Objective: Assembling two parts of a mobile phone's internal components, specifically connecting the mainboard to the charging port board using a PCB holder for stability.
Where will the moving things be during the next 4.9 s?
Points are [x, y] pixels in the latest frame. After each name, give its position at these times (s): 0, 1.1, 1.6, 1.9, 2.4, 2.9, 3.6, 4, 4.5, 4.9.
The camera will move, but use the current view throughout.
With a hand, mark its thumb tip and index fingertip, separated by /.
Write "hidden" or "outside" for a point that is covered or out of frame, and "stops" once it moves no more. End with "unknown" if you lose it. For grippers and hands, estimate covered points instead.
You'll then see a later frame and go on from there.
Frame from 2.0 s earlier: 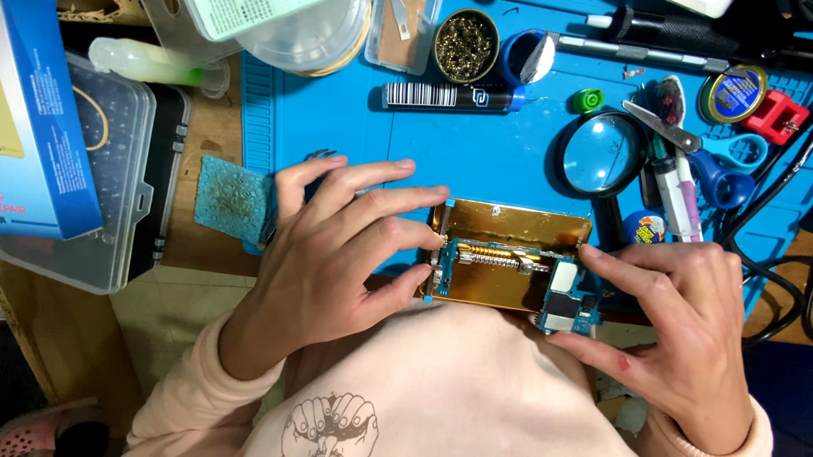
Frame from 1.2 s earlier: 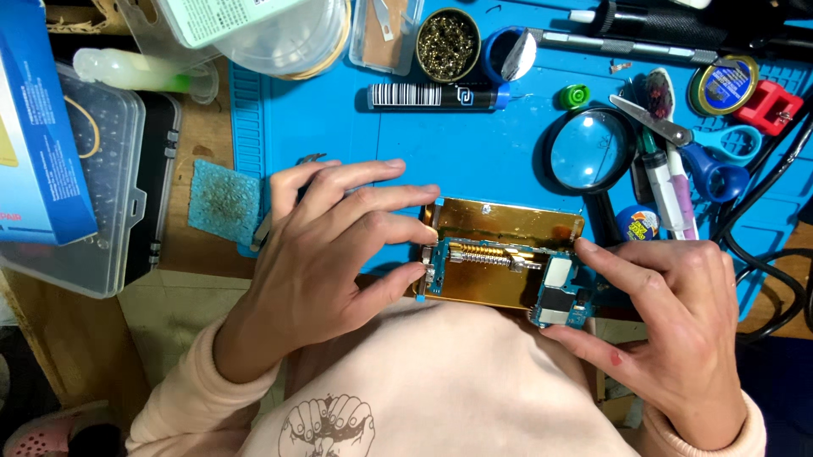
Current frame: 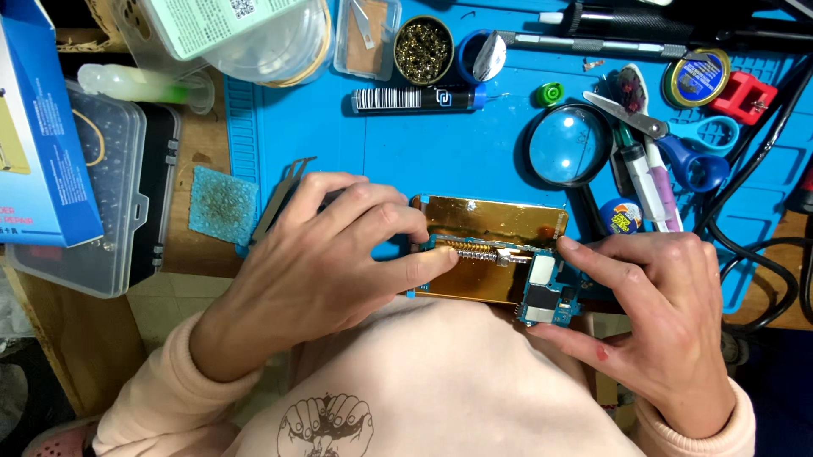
teal phone mainboard: [541, 284] [530, 286] [518, 285] [537, 268] [533, 279] [539, 282] [542, 285] [541, 285] [543, 289] [548, 293]
left hand: [429, 246]/[445, 254] [427, 246]/[445, 252] [416, 237]/[429, 236] [414, 254]/[421, 216] [415, 251]/[425, 216] [417, 263]/[430, 239] [439, 271]/[436, 231] [441, 276]/[432, 234] [436, 276]/[432, 232] [437, 284]/[432, 231]
right hand: [537, 332]/[569, 242] [516, 273]/[532, 253] [511, 265]/[522, 249] [509, 281]/[534, 225] [526, 272]/[529, 238] [552, 250]/[544, 235] [513, 337]/[533, 244] [527, 318]/[544, 265] [534, 331]/[554, 273] [535, 336]/[559, 270]

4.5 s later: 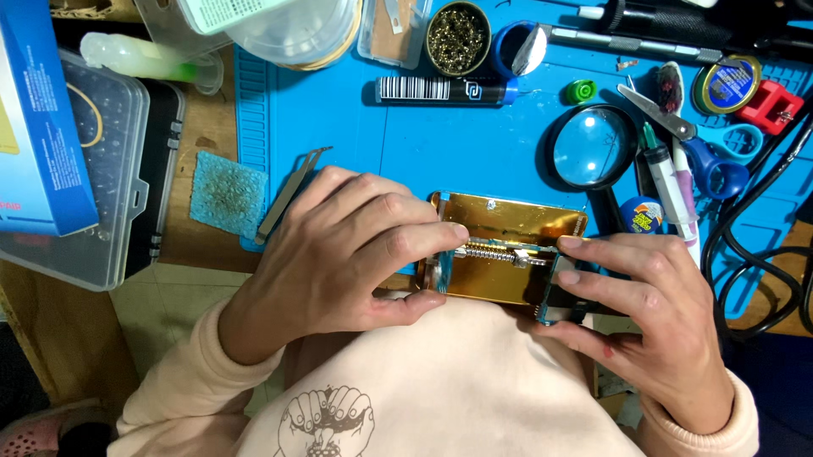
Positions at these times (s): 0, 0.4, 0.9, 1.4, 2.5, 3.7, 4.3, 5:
teal phone mainboard: [563, 292] [568, 296] [568, 304] [568, 303] [557, 288] [563, 283] [551, 271] [532, 263]
left hand: [454, 276]/[457, 231] [456, 284]/[456, 230] [458, 284]/[457, 223] [453, 275]/[460, 224] [454, 265]/[455, 236] [453, 276]/[450, 227] [452, 270]/[449, 225] [450, 269]/[453, 250]
right hand: [545, 331]/[569, 274] [545, 337]/[576, 272] [544, 335]/[570, 270] [542, 341]/[577, 273] [527, 326]/[558, 260] [545, 312]/[577, 253] [463, 318]/[475, 250] [493, 294]/[468, 246]

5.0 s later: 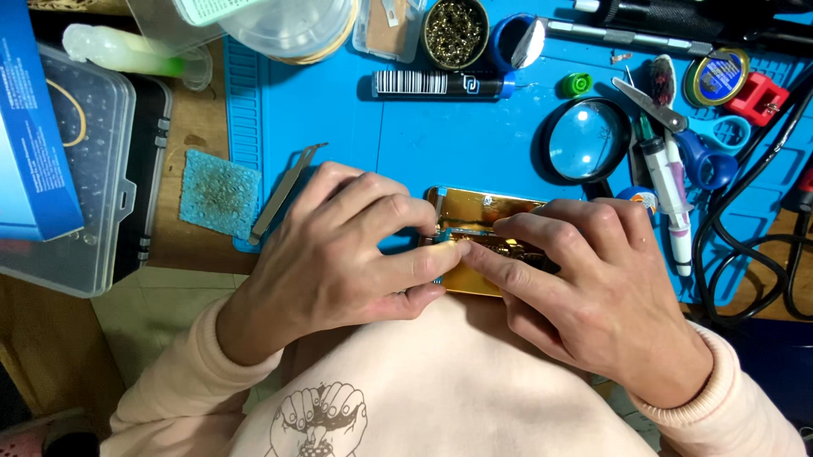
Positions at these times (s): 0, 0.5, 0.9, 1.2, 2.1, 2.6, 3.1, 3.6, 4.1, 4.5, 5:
gold PCB holder with spring clamp: [494, 239] [499, 239] [499, 246] [497, 246] [494, 246] [493, 247] [494, 247] [489, 249] [482, 248] [473, 247] [475, 247]
teal phone mainboard: [533, 256] [536, 255] [539, 284] [534, 286] [527, 294] [527, 295] [529, 297] [523, 300] [461, 236] stops
left hand: [450, 264]/[454, 245] [454, 268]/[445, 252] [452, 265]/[447, 253] [452, 263]/[444, 253] [443, 257]/[437, 256] [443, 258]/[440, 256] [442, 258]/[439, 256] stops
right hand: [494, 289]/[468, 240] [493, 283]/[470, 237] [524, 260]/[533, 244] [521, 254]/[525, 244] [511, 253]/[545, 260] [511, 256]/[535, 256] [511, 251]/[542, 261] [506, 248]/[507, 247] [484, 241]/[510, 262] [478, 235]/[523, 265] [487, 245]/[529, 279]

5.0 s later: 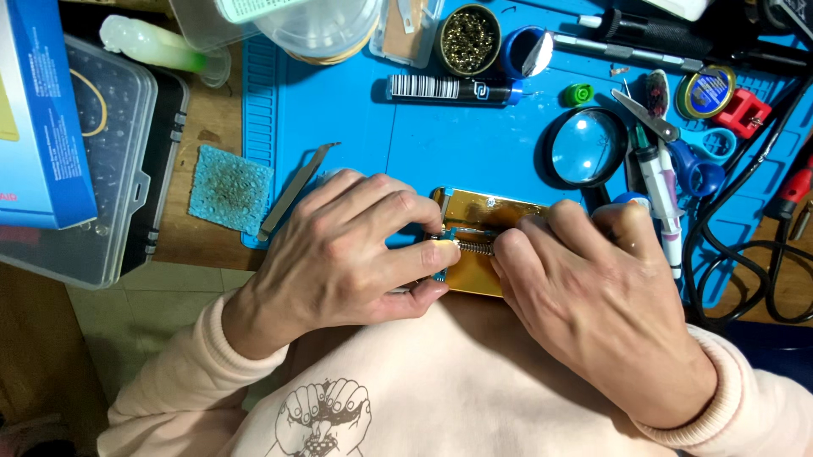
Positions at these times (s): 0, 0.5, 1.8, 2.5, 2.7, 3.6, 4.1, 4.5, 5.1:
gold PCB holder with spring clamp: [485, 241] [489, 244] [507, 243] [514, 248] [517, 246] [509, 235] [508, 237] [509, 243] [516, 255]
teal phone mainboard: [470, 230] [475, 232] [561, 273] [569, 276] [572, 274] [551, 271] stops
left hand: [452, 256]/[446, 251] [451, 265]/[448, 233] [464, 269]/[489, 216] [474, 294]/[486, 213] [475, 296]/[483, 214] [473, 283]/[474, 174] [462, 284]/[482, 182] [471, 311]/[485, 207] [480, 369]/[492, 239]
right hand: [496, 240]/[536, 273] [480, 252]/[538, 271] [530, 331]/[581, 224] [544, 318]/[590, 249] [543, 318]/[595, 246] [563, 309]/[594, 239] [543, 307]/[601, 241] [540, 304]/[591, 244] [525, 317]/[593, 243]

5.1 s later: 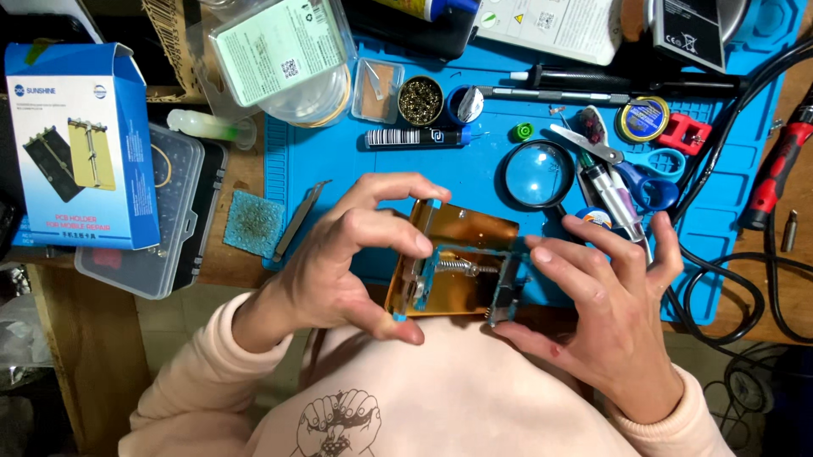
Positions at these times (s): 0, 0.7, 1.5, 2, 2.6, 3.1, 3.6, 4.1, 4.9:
gold PCB holder with spring clamp: [460, 264] [496, 283] [487, 265] [451, 264] [448, 255] [461, 250] [505, 244] [501, 218] [463, 246]
teal phone mainboard: [507, 282] [594, 284] [490, 350] [439, 333] [442, 329] [472, 324] [551, 286] [565, 227] [493, 199]
left hand: [414, 347]/[418, 244] [438, 397]/[359, 293] [368, 237]/[432, 143] [374, 259]/[397, 195] [384, 212]/[404, 187] [385, 213]/[408, 194] [397, 251]/[415, 220] [437, 263]/[425, 258] [429, 291]/[410, 275]
right hand: [493, 327]/[538, 255] [541, 365]/[644, 225] [550, 338]/[544, 338] [481, 328]/[494, 343] [485, 325]/[491, 320] [513, 292]/[519, 297] [548, 321]/[594, 248] [547, 275]/[607, 195] [507, 234]/[526, 157]

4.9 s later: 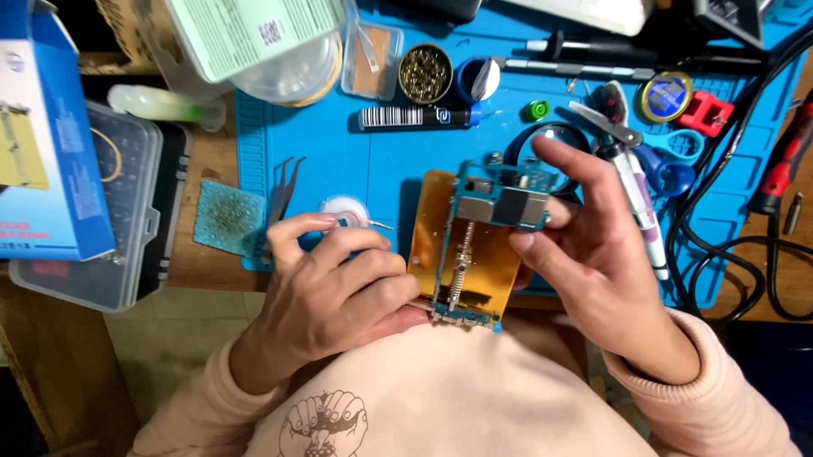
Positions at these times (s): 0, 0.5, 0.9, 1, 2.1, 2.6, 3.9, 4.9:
gold PCB holder with spring clamp: [466, 250] [452, 247] [455, 239] [454, 240] [444, 238] [444, 238] [438, 240] [449, 238]
teal phone mainboard: [500, 199] [479, 197] [482, 186] [482, 185] [463, 175] [464, 176] [462, 177] [476, 173]
left hand: [433, 303]/[410, 285] [436, 300]/[402, 287] [431, 293]/[413, 293] [428, 292]/[410, 293] [432, 302]/[398, 305] [435, 301]/[405, 303] [437, 294]/[407, 301] [448, 277]/[421, 270]
right hand: [516, 238]/[536, 151] [501, 236]/[524, 142] [502, 228]/[554, 129] [501, 229]/[552, 126] [523, 243]/[548, 187] [467, 297]/[480, 274] [438, 237]/[483, 254] [486, 308]/[495, 273]

